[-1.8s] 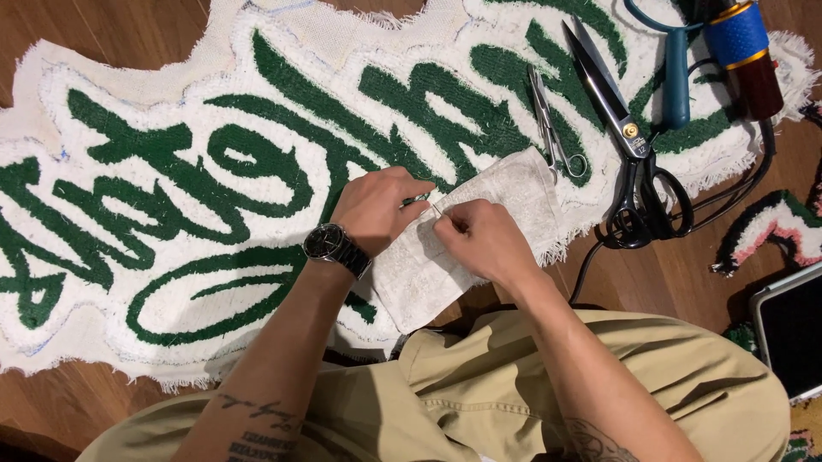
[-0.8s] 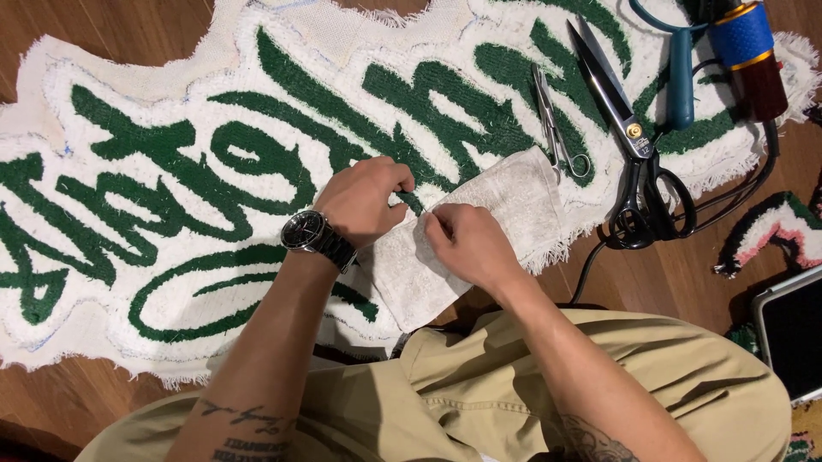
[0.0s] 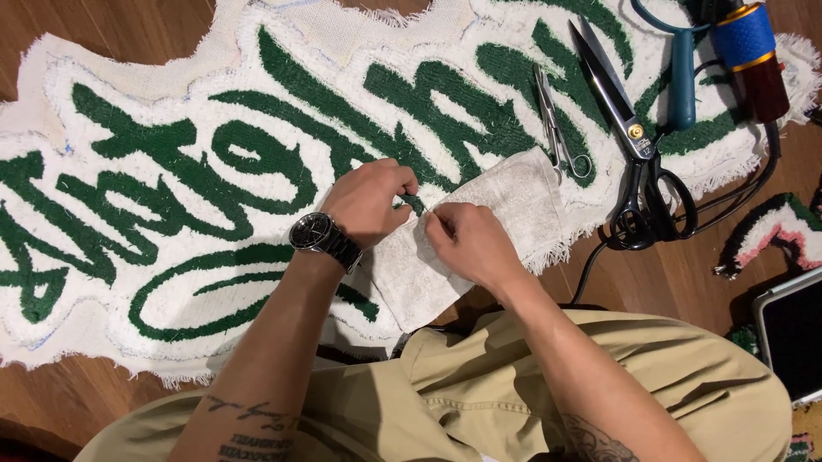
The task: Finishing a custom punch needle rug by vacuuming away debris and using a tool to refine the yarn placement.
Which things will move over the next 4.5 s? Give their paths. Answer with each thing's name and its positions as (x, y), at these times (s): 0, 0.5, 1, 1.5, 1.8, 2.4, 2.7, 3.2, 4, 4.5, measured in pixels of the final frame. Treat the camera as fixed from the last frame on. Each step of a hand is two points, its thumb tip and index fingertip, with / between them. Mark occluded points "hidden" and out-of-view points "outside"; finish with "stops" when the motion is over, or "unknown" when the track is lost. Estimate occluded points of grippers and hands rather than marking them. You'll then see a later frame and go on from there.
left hand: (402, 210)/(403, 199) (401, 212)/(403, 200) (400, 212)/(402, 200) (401, 211)/(402, 200) (402, 209)/(404, 202) (403, 204)/(400, 205) (405, 199)/(394, 211) (413, 197)/(397, 205) (404, 206)/(399, 209) (403, 199)/(395, 205)

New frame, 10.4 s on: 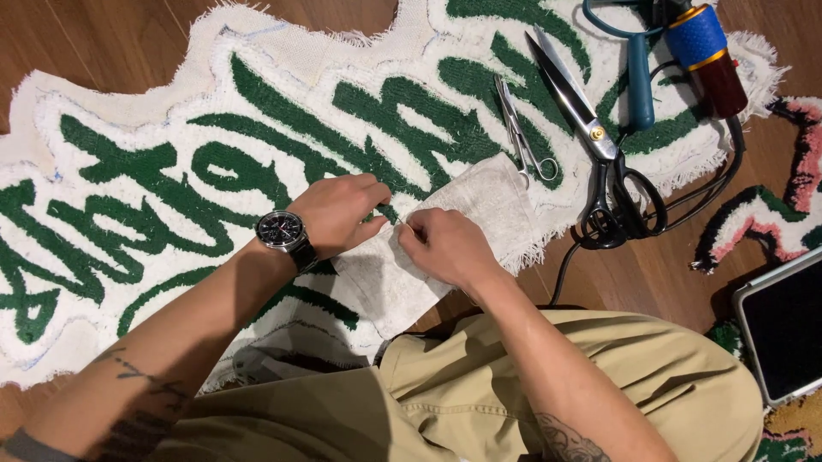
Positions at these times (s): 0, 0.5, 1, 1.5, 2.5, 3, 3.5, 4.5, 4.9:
thin needle-like pick tool: (401, 222) (399, 218) (398, 216) (398, 217) (406, 201) (402, 218) stops
left hand: (379, 215)/(378, 206) (381, 218)/(381, 201) (383, 212)/(382, 208) (383, 212)/(385, 199) (390, 201)/(385, 204) (358, 213)/(346, 222) (386, 216)/(386, 202) (386, 219)/(383, 209) (389, 218)/(391, 202)
right hand: (405, 229)/(420, 256) (403, 228)/(418, 252) (405, 220)/(415, 247) (405, 228)/(421, 253) (408, 212)/(418, 237) (404, 227)/(421, 250) stops

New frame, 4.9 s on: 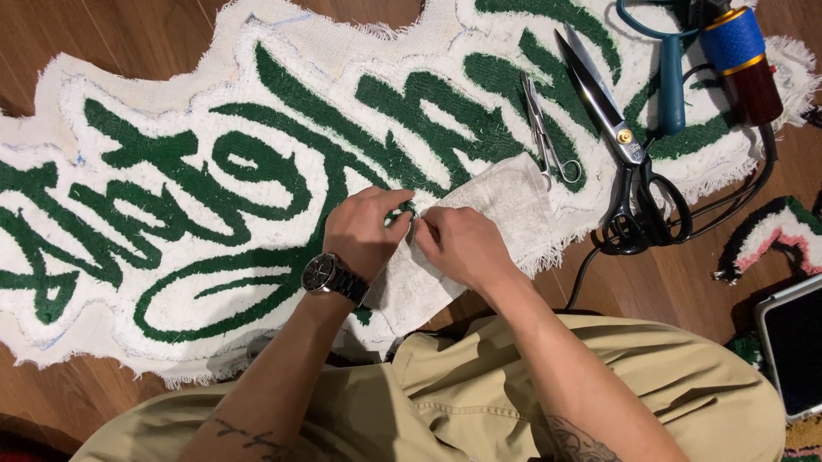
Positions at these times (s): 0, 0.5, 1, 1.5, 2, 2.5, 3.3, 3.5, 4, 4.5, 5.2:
left hand: (406, 214)/(409, 197) (404, 213)/(413, 202) (395, 211)/(397, 210) (394, 214)/(393, 215) (395, 215)/(392, 216) (396, 214)/(394, 215) (404, 192)/(400, 197) (384, 194)/(384, 197) (404, 207)/(402, 214) (401, 193)/(400, 200) (381, 216)/(384, 204)

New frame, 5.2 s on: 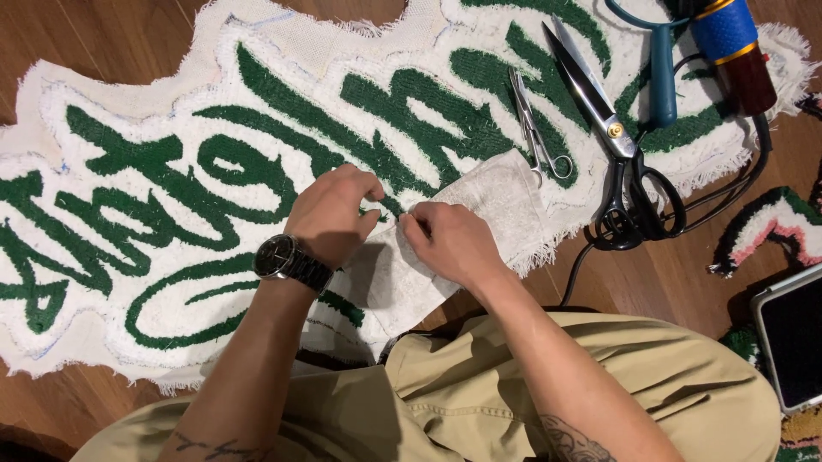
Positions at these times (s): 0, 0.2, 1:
left hand: (371, 214)/(374, 202) (380, 210)/(388, 194) (388, 209)/(392, 212)

